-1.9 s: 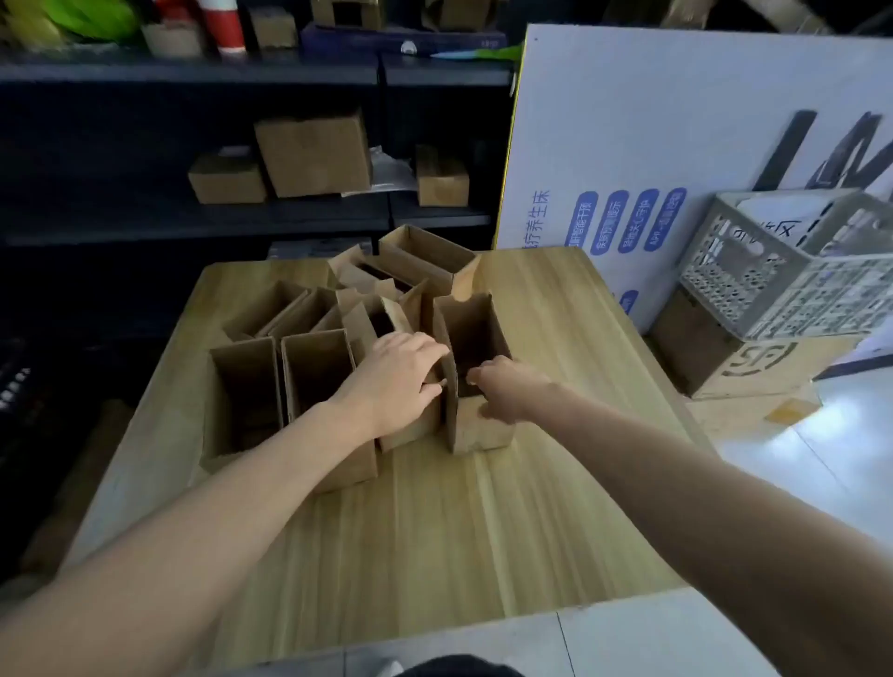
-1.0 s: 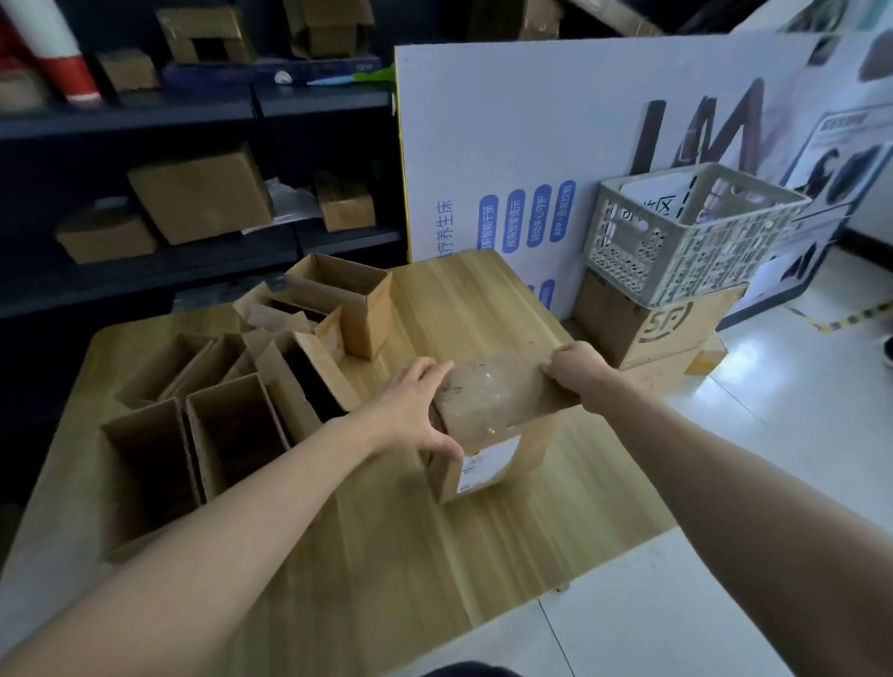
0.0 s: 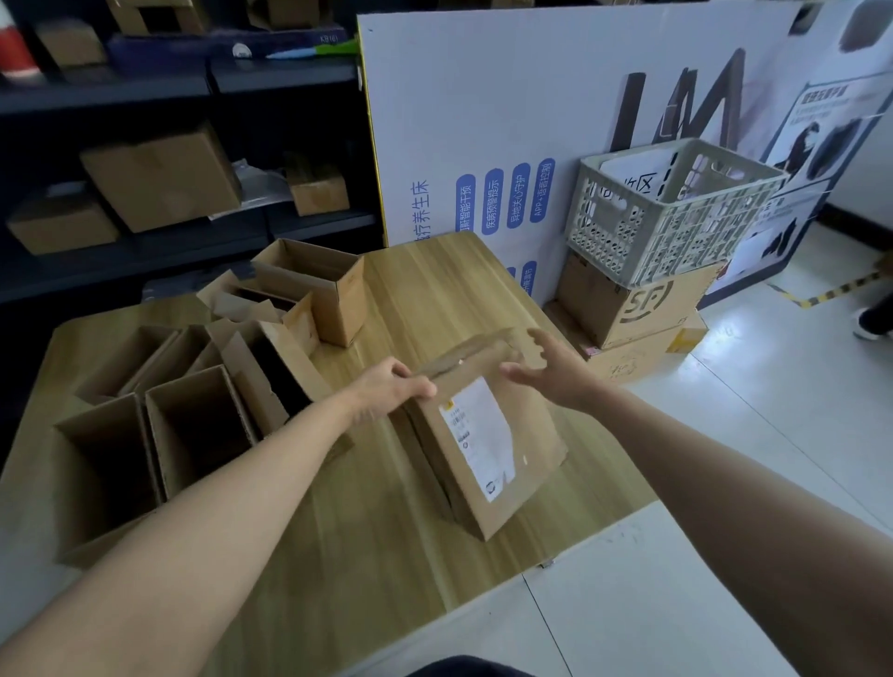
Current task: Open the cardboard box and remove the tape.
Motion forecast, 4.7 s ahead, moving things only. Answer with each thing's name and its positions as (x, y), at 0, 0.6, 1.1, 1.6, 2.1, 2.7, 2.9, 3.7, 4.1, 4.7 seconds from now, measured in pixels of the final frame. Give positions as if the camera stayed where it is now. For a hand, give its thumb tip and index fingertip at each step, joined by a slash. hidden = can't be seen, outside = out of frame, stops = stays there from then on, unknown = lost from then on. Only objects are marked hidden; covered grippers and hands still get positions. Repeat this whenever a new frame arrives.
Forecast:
cardboard box with white shipping label: (483, 433) (491, 430) (470, 411) (461, 397) (460, 394) (460, 392) (455, 391) (419, 384) (463, 366) (459, 383)
strip of clear packing tape: hidden hidden hidden hidden hidden hidden hidden hidden (452, 338) (385, 347)
left hand: (440, 389)/(416, 379) (461, 391)/(443, 366) (432, 396)/(433, 371) (435, 363)/(427, 346) (426, 353)/(424, 356) (433, 359)/(434, 351) (426, 355)/(426, 356) (379, 315)/(386, 319) (458, 342)/(432, 342) (360, 343)/(350, 340)
right hand: (497, 365)/(530, 325) (531, 383)/(529, 386) (485, 361)/(508, 339) (474, 383)/(478, 330) (471, 378)/(474, 332) (471, 376)/(475, 325) (473, 375)/(476, 323) (424, 396)/(402, 295) (491, 368)/(479, 282) (497, 398)/(490, 322)

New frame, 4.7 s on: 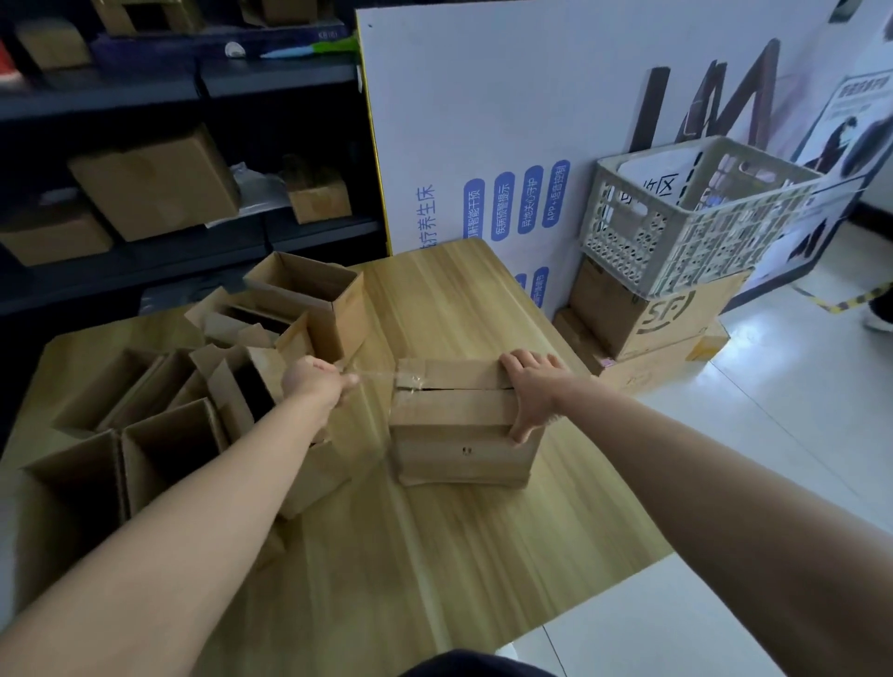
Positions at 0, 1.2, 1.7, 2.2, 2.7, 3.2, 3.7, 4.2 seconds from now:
cardboard box with white shipping label: (463, 422) (446, 422) (450, 423) (467, 404) (503, 374) (493, 366) (491, 374) (474, 384)
strip of clear packing tape: (382, 380) (372, 396) (360, 387) (348, 378) (297, 344) (412, 459) (435, 500) (421, 512)
left hand: (355, 376)/(344, 372) (368, 399)/(383, 401) (403, 396)/(373, 376) (326, 381)/(328, 369) (289, 341)/(288, 330) (398, 427)/(405, 421) (412, 482)/(413, 482) (400, 485)/(404, 488)
right hand: (504, 441)/(498, 352) (448, 445)/(445, 353) (444, 449)/(439, 358) (475, 422)/(473, 338) (509, 405)/(516, 317) (490, 405)/(495, 319) (490, 415)/(486, 329) (475, 426)/(459, 341)

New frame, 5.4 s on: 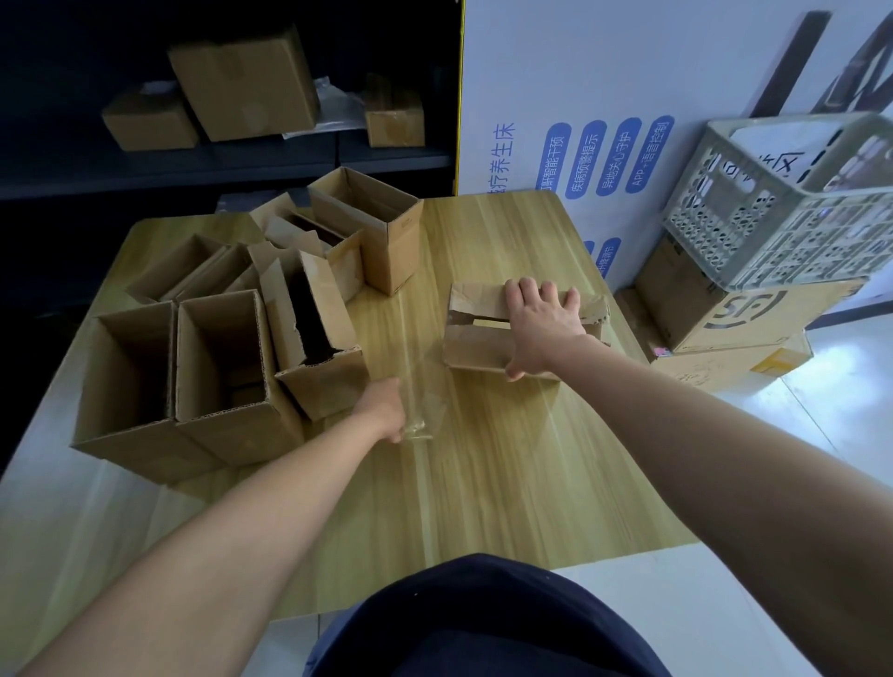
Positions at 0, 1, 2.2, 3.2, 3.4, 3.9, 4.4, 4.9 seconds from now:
cardboard box with white shipping label: (512, 331) (519, 332) (525, 334) (520, 304) (517, 298) (531, 334) (562, 281) (545, 325)
strip of clear packing tape: (423, 419) (416, 449) stops
left hand: (397, 429)/(393, 381) (429, 349)/(423, 340) (492, 309)/(432, 282) (443, 258)/(436, 262) (477, 233)/(429, 248) (493, 311)/(484, 292) (513, 240)/(474, 246) (487, 271)/(493, 285)
right hand: (504, 380)/(508, 285) (501, 359)/(509, 281) (545, 263)/(592, 277) (568, 301)/(590, 277) (570, 305)/(548, 284) (568, 304)/(596, 301) (654, 205)/(645, 257) (619, 291)/(613, 303)

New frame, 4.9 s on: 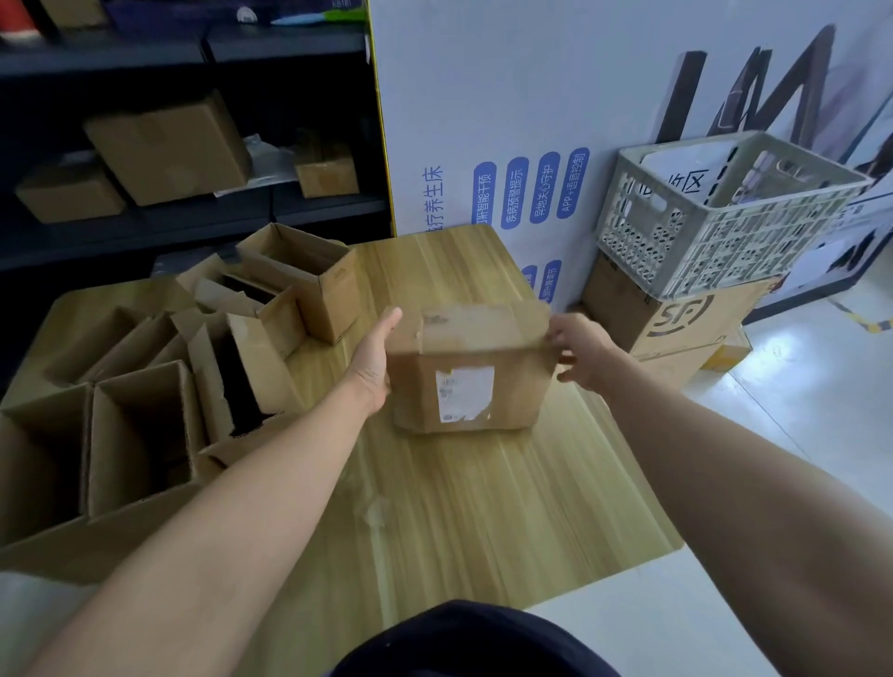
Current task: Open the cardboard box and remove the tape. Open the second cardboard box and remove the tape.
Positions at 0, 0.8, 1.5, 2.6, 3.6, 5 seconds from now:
cardboard box with white shipping label: (467, 368) (482, 418) (490, 367) (461, 390) (377, 355) (377, 355)
plain brown cardboard box: (243, 385) (243, 385) (243, 385) (243, 385) (241, 406) (460, 414)
left hand: (412, 318)/(421, 330) (431, 430)/(398, 397) (434, 375)/(419, 390) (426, 433)/(423, 379) (219, 372)/(222, 335) (418, 404)/(414, 364)
right hand: (540, 324)/(539, 334) (525, 410)/(552, 391) (546, 354)/(560, 371) (510, 417)/(512, 387) (265, 433)/(244, 391) (497, 378)/(507, 369)

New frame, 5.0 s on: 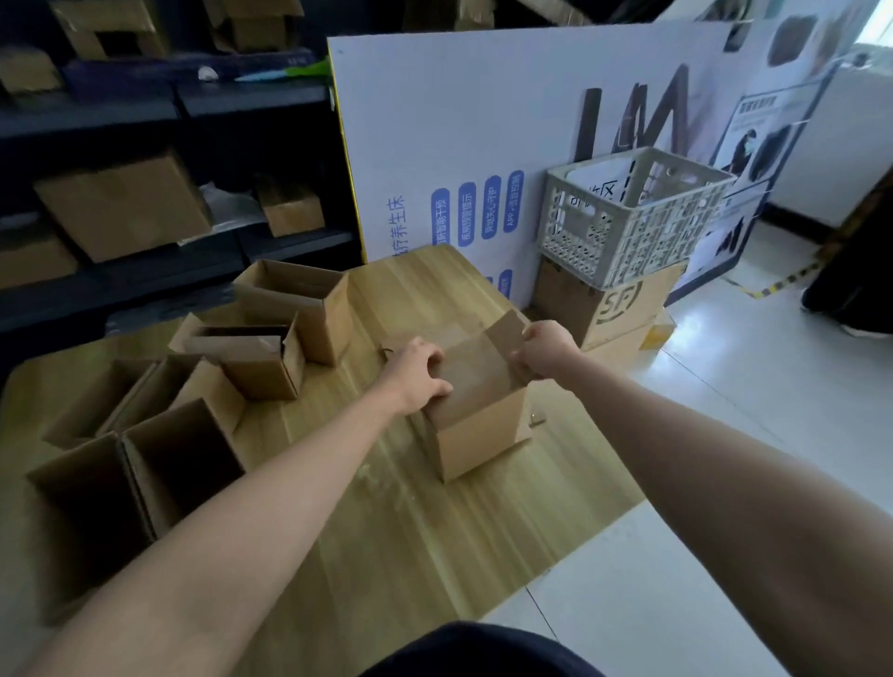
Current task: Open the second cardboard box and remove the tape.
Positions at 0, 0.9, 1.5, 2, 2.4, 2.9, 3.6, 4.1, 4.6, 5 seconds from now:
plain brown cardboard box: (477, 401) (483, 407) (484, 410) (484, 411) (480, 411) (484, 414) (484, 413) (476, 404) (459, 376) (461, 370)
strip of clear packing tape: hidden hidden hidden hidden hidden hidden hidden hidden (418, 351) (421, 328)
left hand: (455, 387)/(441, 356) (458, 374)/(465, 360) (468, 372)/(466, 372) (467, 370)/(467, 372) (464, 370)/(465, 369) (472, 358)/(470, 364) (472, 367)/(472, 376) (405, 377)/(391, 370) (411, 335)/(404, 345) (418, 313)/(416, 328)
right hand: (514, 356)/(520, 347) (498, 411)/(486, 333) (497, 412)/(488, 333) (497, 414)/(490, 336) (494, 411)/(486, 335) (497, 416)/(489, 341) (497, 417)/(487, 335) (496, 409)/(476, 328) (456, 396)/(435, 290) (465, 381)/(461, 283)

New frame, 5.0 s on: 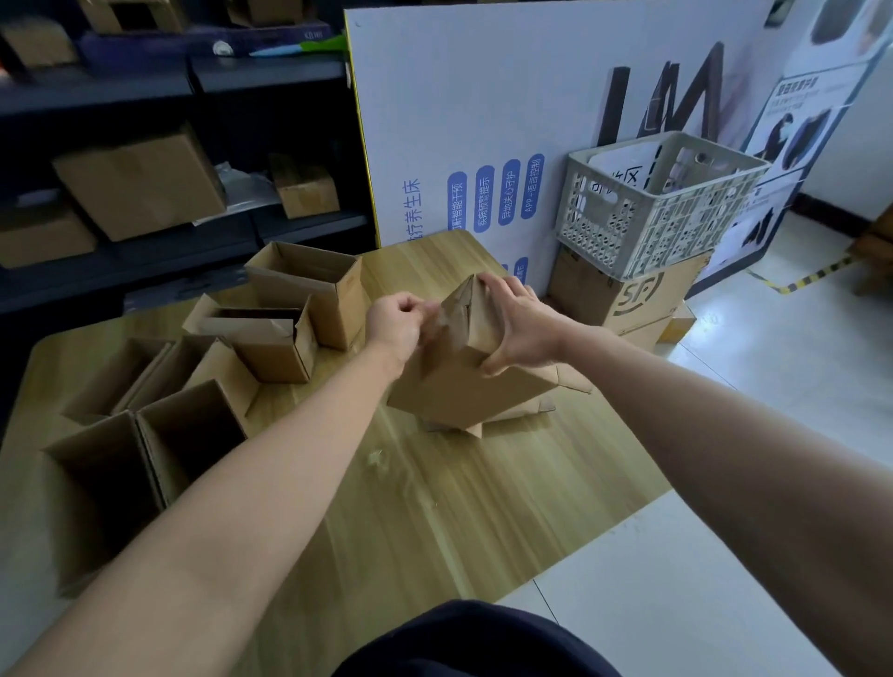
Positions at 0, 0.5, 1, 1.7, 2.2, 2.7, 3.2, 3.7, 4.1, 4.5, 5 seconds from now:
plain brown cardboard box: (474, 360) (476, 350) (508, 370) (521, 323) (484, 307) (463, 333) (440, 365) (407, 400) (404, 398) (421, 361) (451, 382)
strip of clear packing tape: (435, 317) (443, 324) (459, 347) (355, 320) (409, 454) (419, 483) (379, 462) (375, 475) (372, 471) (393, 468) (392, 450)
left hand: (432, 301)/(430, 317) (438, 321)/(425, 327) (451, 337)/(446, 338) (293, 316)/(294, 308) (405, 453)/(410, 449) (421, 473)/(384, 453) (413, 485)/(382, 470) (353, 494)/(358, 480) (371, 490)/(340, 468) (367, 459)/(354, 443) (371, 422)/(364, 406)
right hand: (479, 373)/(477, 271) (506, 385)/(528, 277) (518, 397)/(516, 310) (536, 347)/(534, 266) (502, 348)/(508, 265) (482, 372)/(479, 283) (460, 402)/(450, 310) (427, 438)/(414, 348) (423, 436)/(416, 345) (431, 404)/(440, 313) (442, 401)/(456, 327)

